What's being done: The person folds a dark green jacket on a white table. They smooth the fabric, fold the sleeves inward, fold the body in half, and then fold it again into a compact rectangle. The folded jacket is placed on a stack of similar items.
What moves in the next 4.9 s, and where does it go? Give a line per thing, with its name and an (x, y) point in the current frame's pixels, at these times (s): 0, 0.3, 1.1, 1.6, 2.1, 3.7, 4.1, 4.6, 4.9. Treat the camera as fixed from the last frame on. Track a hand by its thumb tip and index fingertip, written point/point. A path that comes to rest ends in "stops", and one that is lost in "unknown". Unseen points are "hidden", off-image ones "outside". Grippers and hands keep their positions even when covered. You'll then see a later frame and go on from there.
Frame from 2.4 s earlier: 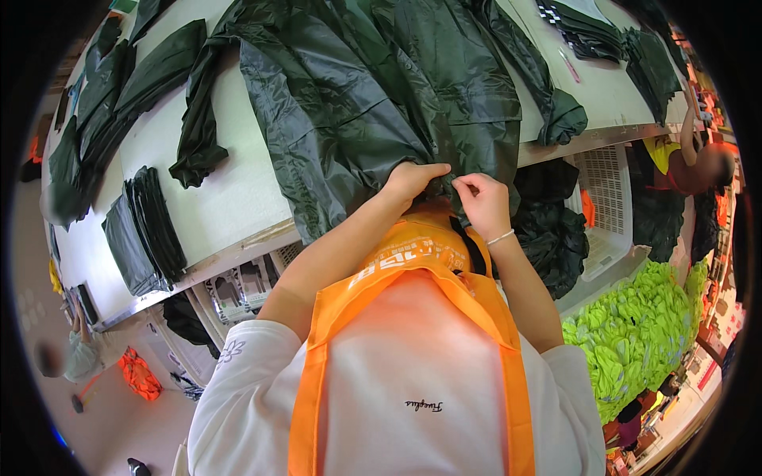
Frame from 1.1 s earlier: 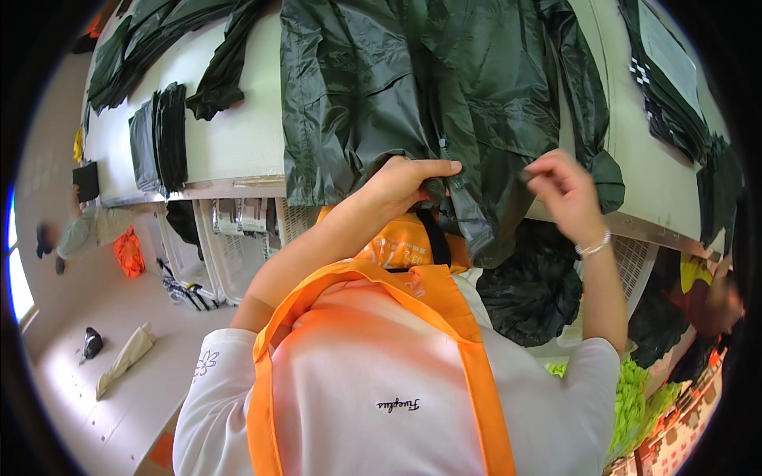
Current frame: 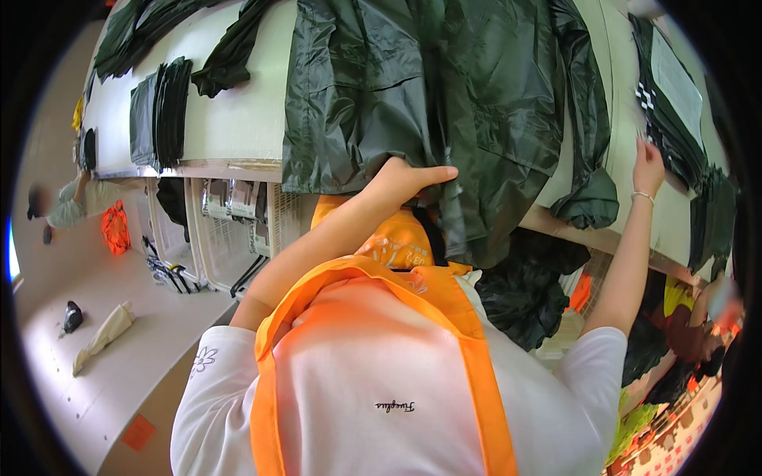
dark green jacket: (429, 89) (431, 95) (373, 77) (401, 77) (406, 69) (402, 85) (403, 90) (398, 85) (382, 80)
left hand: (447, 174)/(434, 179) (380, 166)/(382, 163) (264, 159)/(268, 153) (425, 164)/(429, 172) (420, 161)/(432, 171) (397, 186)/(401, 182) (396, 192)/(391, 184) (389, 205)/(383, 201) (388, 248)/(381, 225)
right hand: (639, 140)/(642, 144) (648, 152)/(660, 159) (617, 177)/(618, 168) (438, 178)/(433, 201) (411, 177)/(417, 156) (416, 205)/(413, 205) (406, 200)/(403, 203) (391, 201)/(397, 203) (436, 87)/(440, 85)

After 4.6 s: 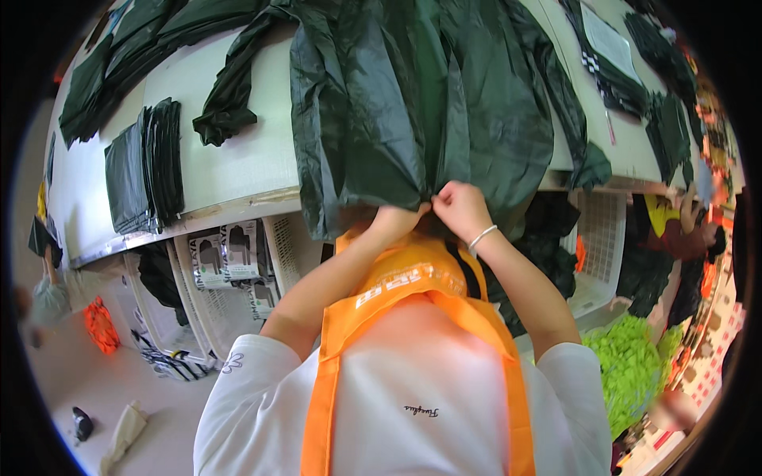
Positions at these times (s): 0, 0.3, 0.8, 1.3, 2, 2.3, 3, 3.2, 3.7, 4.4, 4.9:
dark green jacket: (414, 95) (399, 94) (398, 97) (396, 86) (394, 75) (388, 80) (397, 71) (389, 76) (386, 83) (401, 69) (400, 63)
left hand: (431, 205)/(421, 205) (441, 246)/(424, 230) (458, 260)/(443, 269) (383, 42)/(372, 50) (383, 10)/(383, 15) (383, 5)/(381, 10) (407, 45)/(406, 64) (396, 41)/(401, 58) (334, 139)/(313, 111) (429, 92)/(407, 97) (413, 79)/(412, 88)
right hand: (436, 199)/(440, 200) (452, 90)/(455, 88) outside outside (391, 13)/(390, 12) (390, 13)/(387, 6) (413, 58)/(415, 56) (404, 61)/(412, 60) (474, 132)/(487, 104) (442, 96)/(447, 93) (419, 95)/(423, 94)

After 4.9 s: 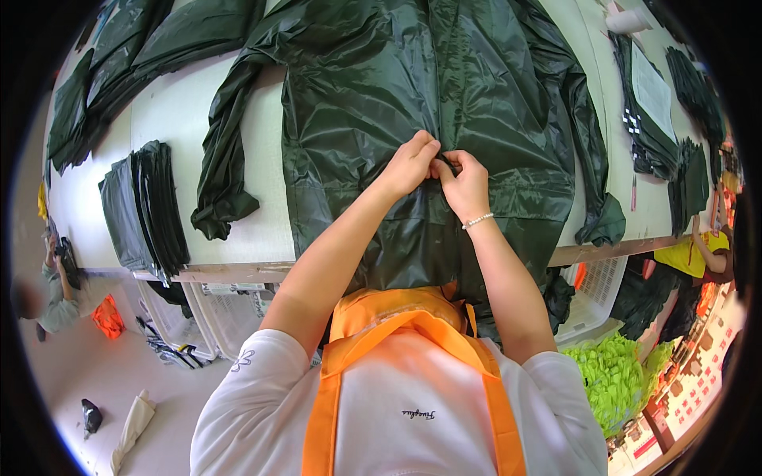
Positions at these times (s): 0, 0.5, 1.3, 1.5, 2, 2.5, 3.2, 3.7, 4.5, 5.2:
dark green jacket: (423, 113) (432, 105) (445, 120) (445, 118) (455, 129) (478, 125) (454, 149) (436, 136) (412, 148) (405, 137)
pink thread snips: (633, 194) (633, 194) (633, 194) (633, 194) (633, 194) (633, 194) (615, 198) (620, 231) (302, 239) (294, 265)
left hand: (436, 146)/(433, 153) (455, 235)/(446, 250) (434, 236)/(435, 239) (450, 234)/(447, 237) (457, 237)/(455, 240) (465, 236)/(463, 248) (353, 248)/(347, 249) (250, 168)/(245, 163) (258, 218)/(263, 205) (262, 217)/(280, 219)
right hand: (440, 161)/(445, 158) (463, 121)/(476, 113) (488, 222)/(487, 217) (494, 224)/(490, 215) (503, 229)/(504, 221) (488, 249)/(480, 243) (624, 187)/(624, 185) (615, 221)/(614, 221) (301, 229)/(305, 230) (300, 252)/(309, 242)

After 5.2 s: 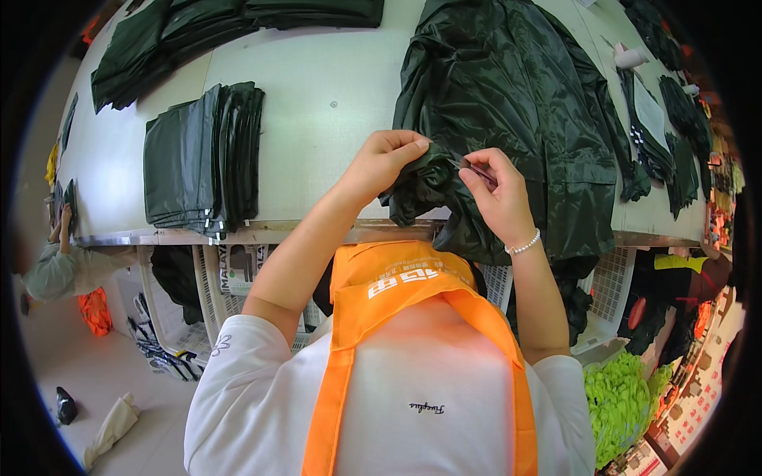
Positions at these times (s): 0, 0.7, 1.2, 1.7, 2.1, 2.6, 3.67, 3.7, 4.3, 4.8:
pink thread snips: (476, 170) (460, 170) (465, 180) (462, 166) (459, 158) (478, 124) (495, 173) (492, 174) (470, 176) (486, 187)
left hand: (420, 144)/(430, 152) (423, 151)/(429, 161) (404, 126)/(415, 134) (417, 168)/(427, 139) (417, 153)/(424, 135) (409, 147)/(408, 122) (371, 130)/(359, 125) (380, 133)/(368, 126) (424, 166)/(412, 164) (425, 179)/(420, 174)
right hand: (463, 172)/(471, 166) (448, 175)/(455, 165) (442, 195)/(449, 170) (437, 169)/(447, 164) (458, 157)/(461, 151) (463, 135)/(460, 131) (476, 165)/(489, 159) (474, 166)/(486, 159) (469, 177)/(475, 173) (457, 178)/(465, 175)

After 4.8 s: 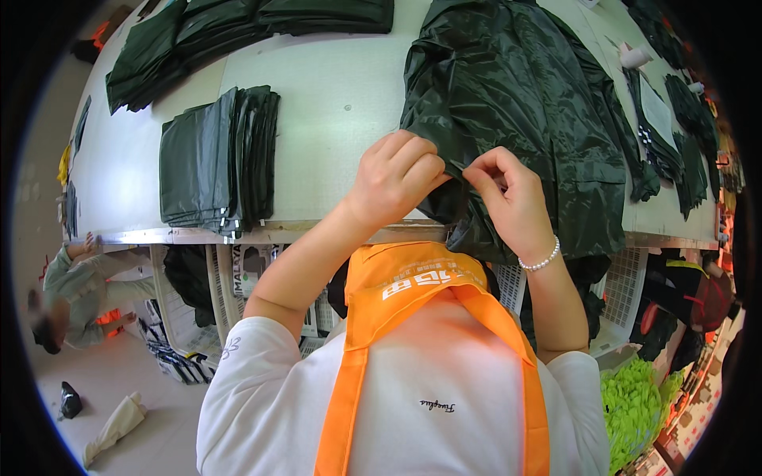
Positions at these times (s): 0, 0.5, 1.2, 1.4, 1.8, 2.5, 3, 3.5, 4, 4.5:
dark green jacket: (520, 119) (521, 130) (556, 144) (561, 137) (589, 147) (589, 144) (592, 146) (603, 143) (602, 144) (580, 141)
pink thread snips: (495, 178) (491, 161) (633, 204) (646, 190) (643, 215) (657, 179) (664, 180) (666, 187) (660, 187) (647, 164)
left hand: (437, 176)/(432, 169) (387, 179)/(383, 166) (566, 220)/(569, 193) (572, 214)/(573, 188) (631, 186)/(631, 167) (632, 176)/(632, 175) (632, 171)/(631, 179) (640, 186)/(647, 182) (642, 191)/(650, 188) (627, 171)/(627, 170)
right hand: (468, 174)/(476, 171) (485, 169)/(493, 166) (628, 205)/(627, 205) (636, 181)/(635, 185) (640, 197)/(635, 200) (641, 175)/(638, 174) (645, 180)/(647, 170) (649, 187)/(654, 182) (652, 189)/(651, 186) (641, 169)/(640, 167)

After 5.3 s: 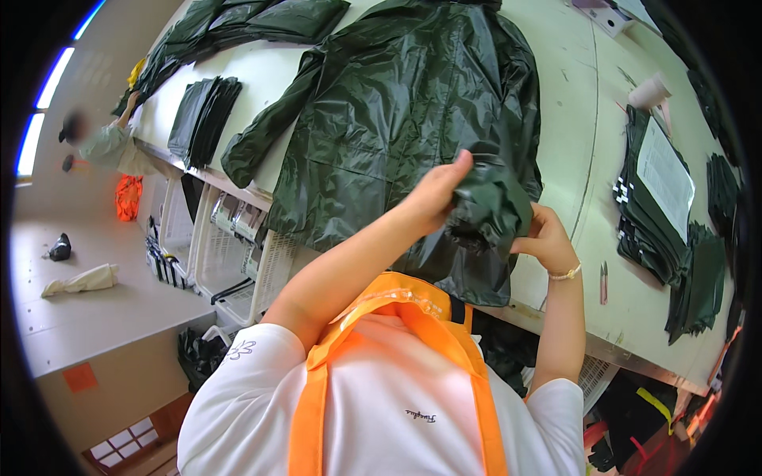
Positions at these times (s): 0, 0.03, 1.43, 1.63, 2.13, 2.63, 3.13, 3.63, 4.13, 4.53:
dark green jacket: (405, 137) (401, 139) (402, 153) (381, 181) (245, 304) (287, 379) (237, 201) (355, 152) (345, 149) (361, 157)
left hand: (477, 174)/(496, 182) (488, 191)/(502, 186) (424, 201)/(415, 175) (376, 130)/(364, 118) (121, 386)/(135, 375) (142, 357)/(161, 361) (201, 265)/(204, 256) (274, 219)/(266, 217) (277, 241)/(296, 246) (255, 245)/(254, 240)
right hand: (516, 234)/(511, 201) (511, 229)/(512, 202) (470, 112)/(470, 108) (334, 246)/(327, 200) (343, 201)/(348, 180) (429, 429)/(460, 414) outside (441, 121)/(452, 96) (441, 111)/(449, 87) (451, 188)/(467, 162)

